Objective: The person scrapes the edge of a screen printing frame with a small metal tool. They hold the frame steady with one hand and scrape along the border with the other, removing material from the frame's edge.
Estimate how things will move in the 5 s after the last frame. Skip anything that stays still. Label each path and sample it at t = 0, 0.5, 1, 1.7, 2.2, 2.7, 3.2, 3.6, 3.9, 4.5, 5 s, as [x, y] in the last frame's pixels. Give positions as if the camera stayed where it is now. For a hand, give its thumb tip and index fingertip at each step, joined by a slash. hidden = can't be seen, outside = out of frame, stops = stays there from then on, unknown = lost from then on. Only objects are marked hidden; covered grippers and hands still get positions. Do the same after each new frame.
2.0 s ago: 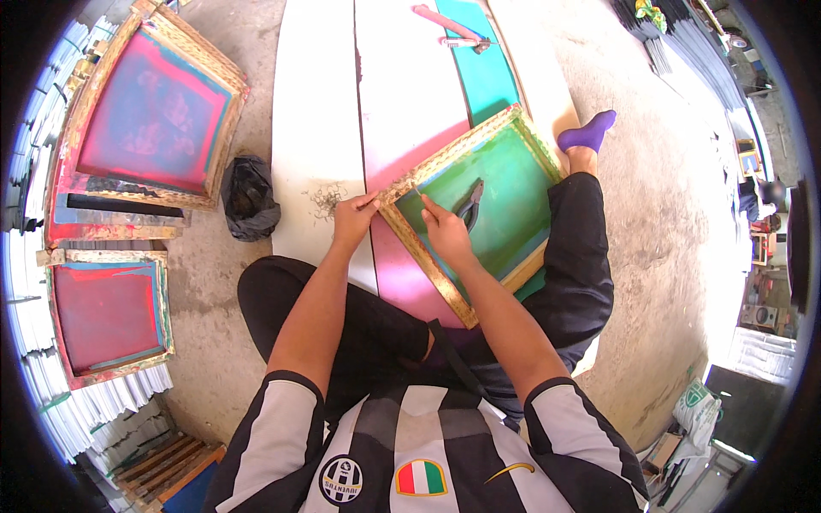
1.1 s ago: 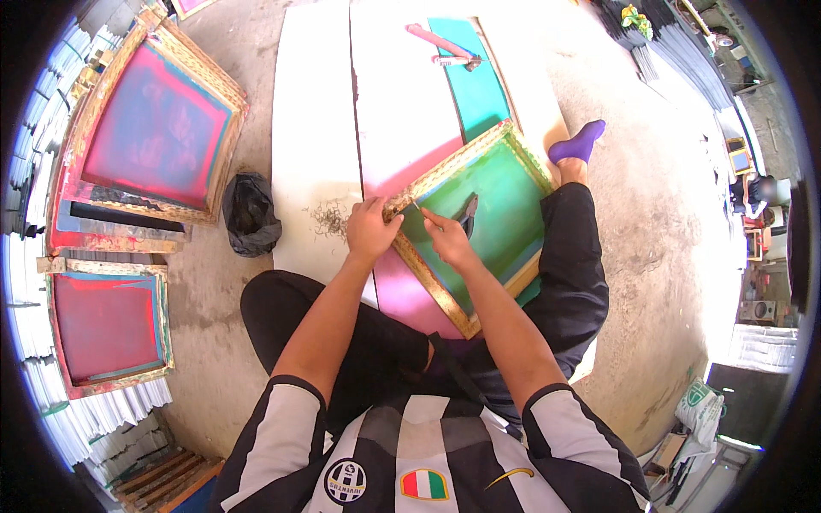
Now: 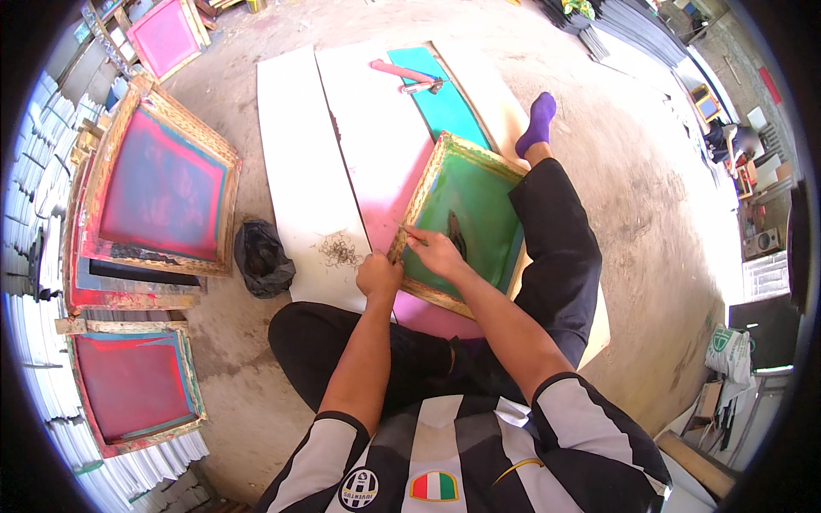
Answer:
wooden screen printing frame with green mesh: [467, 224] [464, 228] [462, 229] [449, 224] stops
small screwdriver-like metal tool: [410, 235] [415, 233] [407, 210] [397, 225] [409, 239] [412, 242] [412, 244] [413, 247] [410, 243] [418, 247] [412, 244]
left hand: [399, 264]/[382, 262] [406, 273]/[380, 264] [404, 282]/[384, 260] [390, 280]/[368, 265] stops
right hand: [410, 240]/[409, 227] [413, 239]/[411, 223] [414, 222]/[411, 206] [408, 235]/[399, 221] [419, 251]/[412, 239] [420, 253]/[413, 242] [419, 256]/[412, 241] [418, 256]/[411, 242] [423, 258]/[415, 245] [421, 249]/[415, 244] [424, 256]/[415, 244]

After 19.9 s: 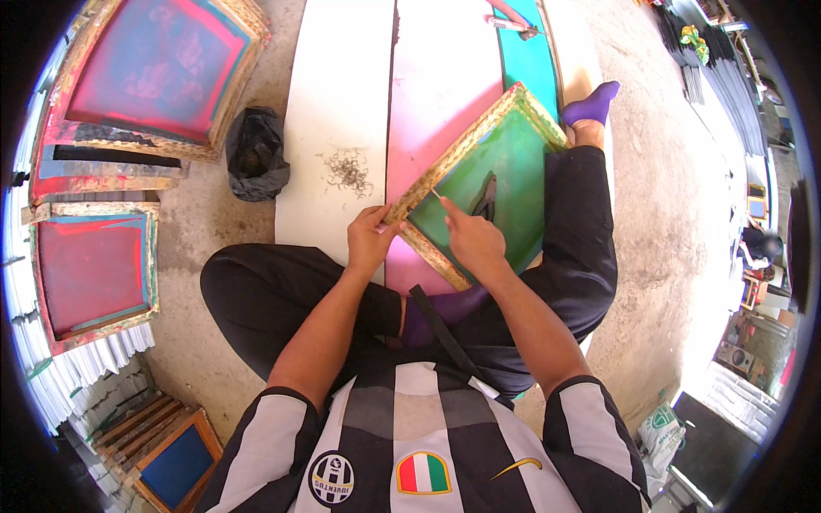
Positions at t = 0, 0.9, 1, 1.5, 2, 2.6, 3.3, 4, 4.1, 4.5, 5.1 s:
small screwdriver-like metal tool: [441, 199] [437, 199] [441, 200] [436, 201] [440, 197] [441, 196] [444, 183] [443, 182] [444, 182] [442, 180] [447, 194]
right hand: [452, 223]/[447, 201] [443, 217]/[440, 202] [445, 212]/[439, 196] [440, 213]/[438, 195] [445, 208]/[442, 188] [448, 207]/[443, 191] [450, 200]/[447, 182] [449, 195]/[445, 181] [448, 197]/[445, 185] [448, 199]/[449, 176] [450, 184]/[441, 177]

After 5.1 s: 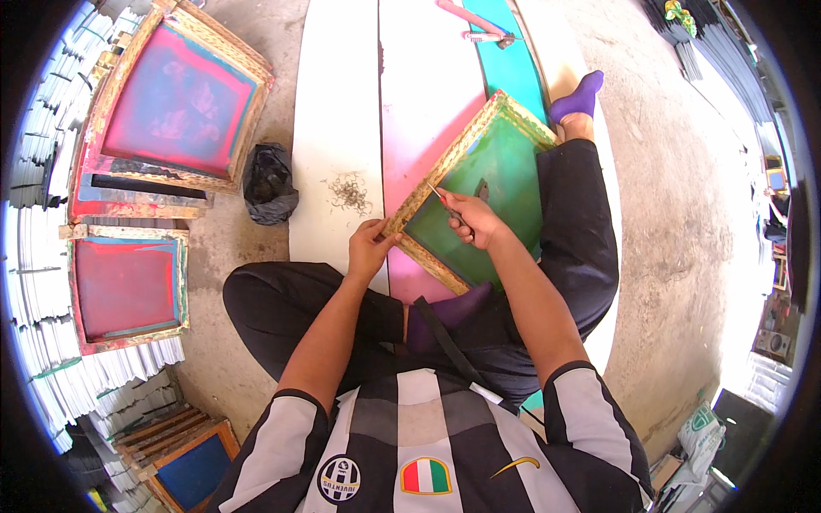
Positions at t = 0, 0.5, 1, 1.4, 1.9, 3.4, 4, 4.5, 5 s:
right hand: [449, 197]/[443, 192] [449, 209]/[445, 195] [449, 207]/[446, 192] [445, 208]/[442, 194] [446, 207]/[444, 191] [452, 213]/[449, 197] [448, 216]/[449, 199] [450, 205]/[447, 196] [453, 215]/[449, 199]

